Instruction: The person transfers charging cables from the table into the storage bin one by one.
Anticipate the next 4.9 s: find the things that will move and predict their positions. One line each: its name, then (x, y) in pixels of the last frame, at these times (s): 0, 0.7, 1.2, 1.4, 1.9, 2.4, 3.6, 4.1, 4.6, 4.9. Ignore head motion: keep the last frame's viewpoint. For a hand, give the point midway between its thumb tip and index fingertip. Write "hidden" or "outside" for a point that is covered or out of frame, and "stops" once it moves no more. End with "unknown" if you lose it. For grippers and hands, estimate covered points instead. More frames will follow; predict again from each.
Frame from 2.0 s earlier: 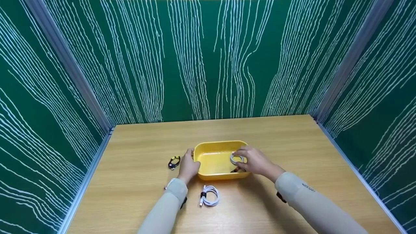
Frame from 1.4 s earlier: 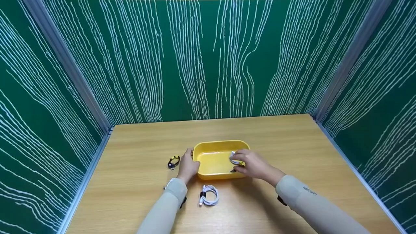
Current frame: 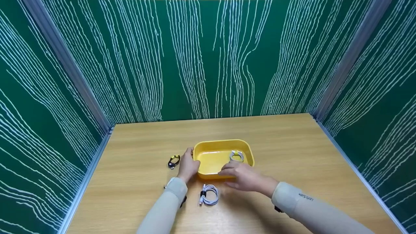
right hand: (230, 178) (225, 189) (222, 193) (222, 195) (220, 200) (222, 202) (222, 202) (223, 200) stops

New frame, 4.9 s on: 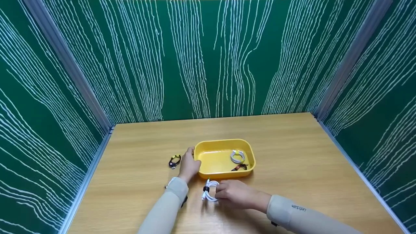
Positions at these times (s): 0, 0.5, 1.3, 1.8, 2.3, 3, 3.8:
coiled white charging cable with black strap: (211, 190) (212, 184) (215, 173) (217, 166) (220, 163) (224, 160) (226, 158)
right hand: (225, 198) (225, 192) (227, 181) (229, 176) (232, 172) (235, 168) (236, 165)

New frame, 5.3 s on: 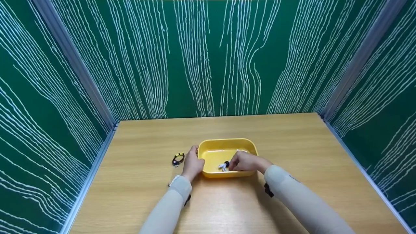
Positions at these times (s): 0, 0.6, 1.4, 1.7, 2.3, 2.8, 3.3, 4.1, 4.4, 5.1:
right hand: (239, 169) (240, 163) (247, 153) (252, 148) (259, 144) (263, 145) stops

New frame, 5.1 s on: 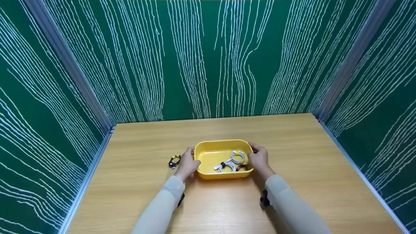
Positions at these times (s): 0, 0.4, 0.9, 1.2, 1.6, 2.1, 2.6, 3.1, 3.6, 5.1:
left hand: (206, 154) (205, 151) (202, 147) (200, 147) (198, 148) (195, 153) (193, 163) (190, 173) (187, 178) (185, 182)

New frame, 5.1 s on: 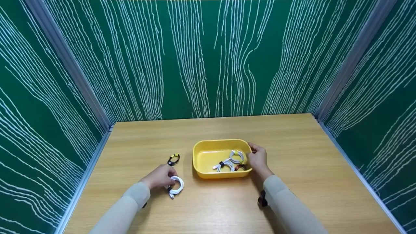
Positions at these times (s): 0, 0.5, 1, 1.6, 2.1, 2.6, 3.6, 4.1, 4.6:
thick white cable coil with black strap: (175, 186) (174, 183) (174, 179) (173, 171) (175, 168) (179, 165) (190, 159) (198, 155) (203, 151)
left hand: (184, 182) (183, 179) (182, 174) (183, 165) (184, 162) (187, 160) (199, 152) (205, 149) (209, 145)

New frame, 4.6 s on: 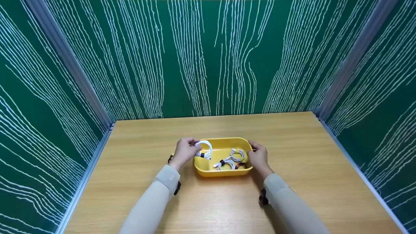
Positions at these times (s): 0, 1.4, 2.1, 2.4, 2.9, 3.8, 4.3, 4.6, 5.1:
thick white cable coil with black strap: (203, 150) (210, 147) (211, 149) (212, 150) (213, 151) (213, 151) (216, 152) (217, 153) (219, 154)
left hand: (209, 144) (216, 142) (217, 144) (218, 145) (220, 147) (219, 147) (220, 149) stops

